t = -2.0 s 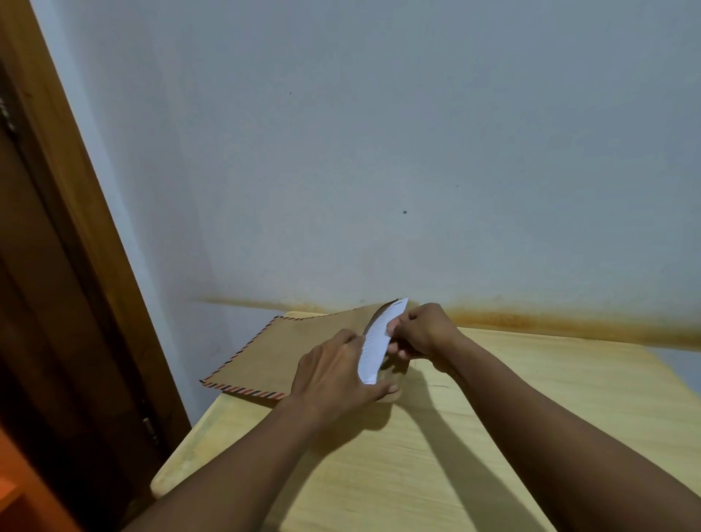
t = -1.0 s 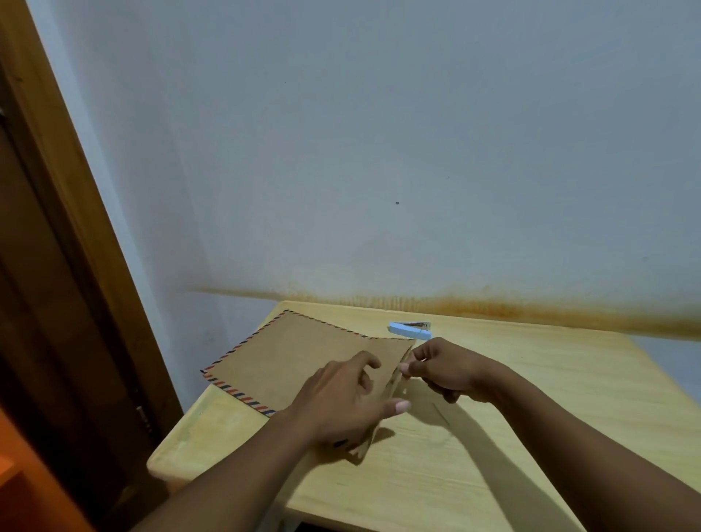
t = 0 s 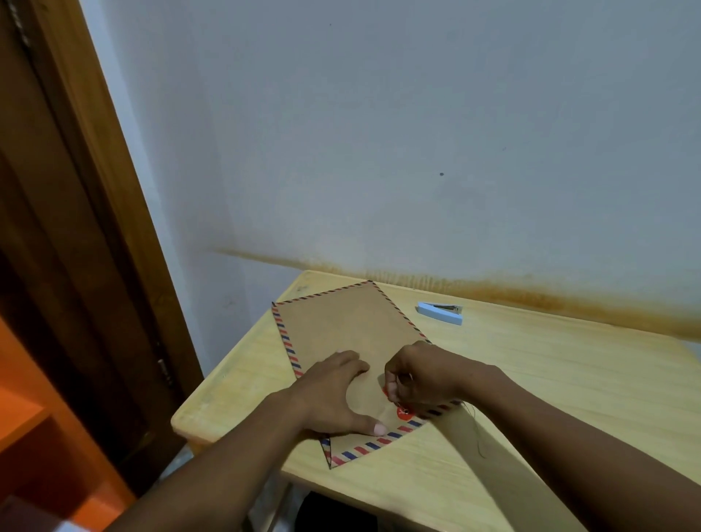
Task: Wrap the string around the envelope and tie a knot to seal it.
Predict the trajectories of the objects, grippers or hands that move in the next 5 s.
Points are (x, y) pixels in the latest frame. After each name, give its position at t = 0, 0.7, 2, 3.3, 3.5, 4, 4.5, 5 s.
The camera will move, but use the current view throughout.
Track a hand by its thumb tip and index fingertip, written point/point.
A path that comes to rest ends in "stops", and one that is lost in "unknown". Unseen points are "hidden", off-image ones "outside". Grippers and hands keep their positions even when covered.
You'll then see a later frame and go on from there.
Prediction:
thin envelope string: (469, 417) (384, 393) (420, 396) (413, 435) (396, 414) (419, 397) (410, 410) (405, 412)
left hand: (386, 428)/(368, 361) (404, 414)/(367, 367) (405, 414)/(364, 359) (378, 441)/(359, 358) (377, 439)/(360, 357) (400, 417)/(363, 362) (395, 422)/(360, 362) (376, 438)/(359, 357)
right hand: (396, 389)/(391, 397) (377, 382)/(378, 382) (413, 371)/(413, 377) (389, 393)/(379, 403) (378, 381)/(373, 391) (418, 380)/(416, 389) (421, 428)/(409, 426) (393, 424)/(387, 430)

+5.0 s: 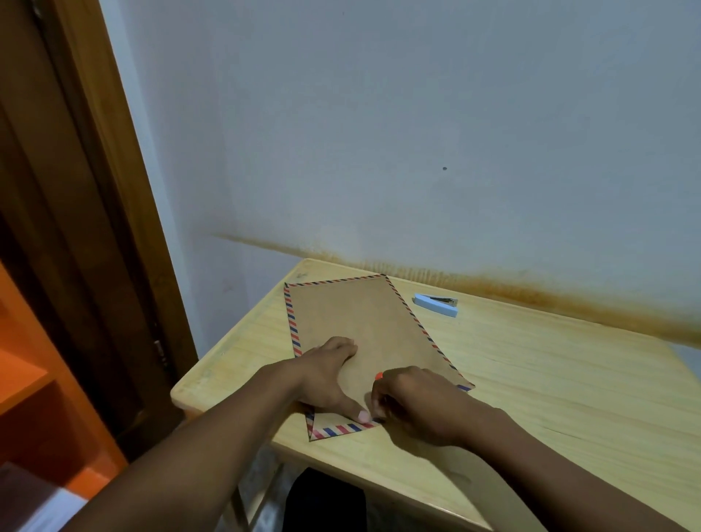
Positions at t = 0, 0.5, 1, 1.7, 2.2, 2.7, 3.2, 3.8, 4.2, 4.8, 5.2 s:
brown airmail envelope: (359, 340) (355, 338) (356, 335) (359, 336) (360, 339) (360, 341) (354, 340) (357, 336) (357, 338) (383, 338) (384, 338)
thin envelope string: (399, 394) (396, 398) (390, 389) (396, 387) (397, 393) (387, 391) (388, 390) (389, 389) (395, 387) (411, 388) (405, 389)
left hand: (368, 418)/(355, 343) (378, 412)/(356, 344) (392, 405)/(360, 348) (391, 405)/(357, 345) (394, 403)/(357, 345) (373, 413)/(354, 345) (381, 417)/(356, 344) (397, 402)/(361, 348) (397, 404)/(359, 346) (398, 408)/(375, 343) (396, 410)/(376, 345)
right hand: (386, 405)/(380, 410) (377, 369)/(372, 372) (374, 362)/(373, 367) (399, 365)/(398, 371) (416, 403)/(409, 403) (395, 414)/(387, 415) (385, 382)/(378, 387) (376, 362)/(380, 366) (399, 366)/(399, 372) (440, 375)/(437, 379) (440, 328)/(440, 313)

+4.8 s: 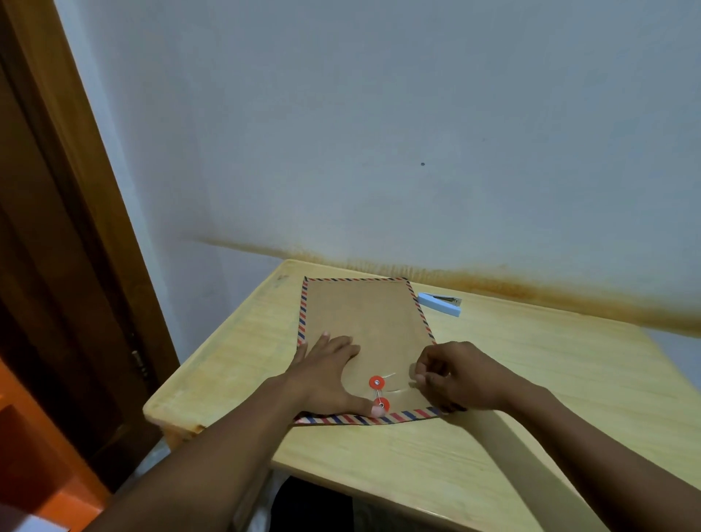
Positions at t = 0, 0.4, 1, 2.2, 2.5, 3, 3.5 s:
brown airmail envelope: (366, 339) (367, 338) (366, 337) (349, 339) (366, 264) (502, 313) (547, 383)
thin envelope string: (395, 388) (389, 389) (389, 389) (355, 384) hidden hidden hidden
left hand: (382, 410)/(358, 344) (380, 412)/(359, 346) (385, 410)/(361, 344) (267, 339)/(292, 317) (290, 266)/(299, 257) (423, 232)/(407, 216) (507, 345)/(485, 312)
right hand: (424, 374)/(420, 378) (423, 325)/(423, 310) (440, 320)/(442, 317) (427, 344)/(414, 329) (447, 264)/(448, 266) (590, 243)/(595, 224) (593, 352)/(601, 338)

